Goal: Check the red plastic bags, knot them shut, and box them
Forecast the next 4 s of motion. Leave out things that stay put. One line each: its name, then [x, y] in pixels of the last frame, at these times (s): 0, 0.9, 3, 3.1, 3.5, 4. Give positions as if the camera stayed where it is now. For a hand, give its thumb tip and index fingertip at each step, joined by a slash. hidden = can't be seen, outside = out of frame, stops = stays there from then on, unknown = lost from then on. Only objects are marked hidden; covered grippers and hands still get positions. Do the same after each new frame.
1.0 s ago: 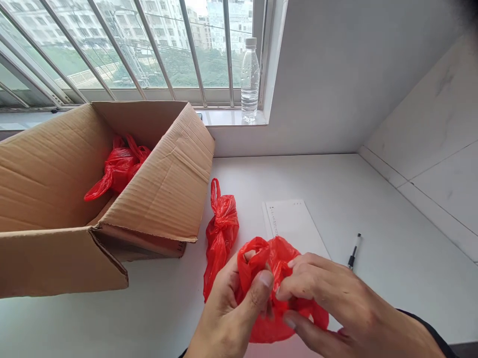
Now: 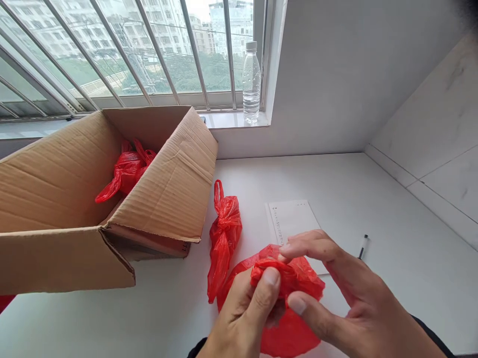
red plastic bag: [275, 298] [274, 291] [266, 275] [266, 268] [261, 273] [265, 278]
right hand: [293, 288]/[279, 264] [285, 286]/[263, 252] [314, 234]/[307, 233] [310, 240]/[294, 231] [278, 281]/[271, 266] [272, 282]/[264, 252]

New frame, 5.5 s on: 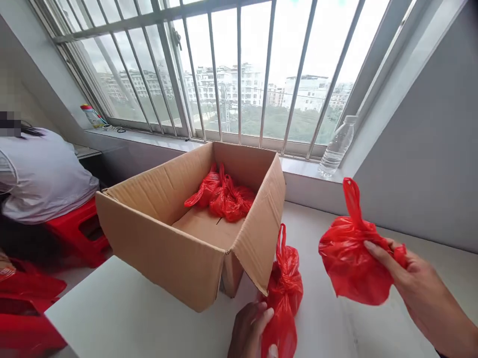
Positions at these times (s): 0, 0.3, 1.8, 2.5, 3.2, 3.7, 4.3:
red plastic bag: [357, 259] [296, 211] [311, 214] stops
red plastic bag: [282, 296] [284, 294] outside outside outside outside outside
right hand: [366, 248]/[359, 241] [307, 205]/[309, 203] outside outside outside outside outside

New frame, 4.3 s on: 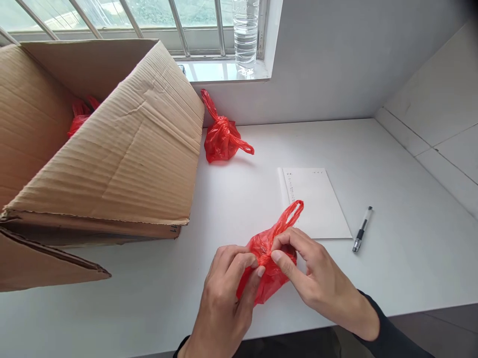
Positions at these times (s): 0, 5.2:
red plastic bag: [267, 265] [254, 273]
left hand: [254, 271]/[259, 275] [234, 281]/[209, 274]
right hand: [277, 253]/[278, 262] [283, 286]/[264, 292]

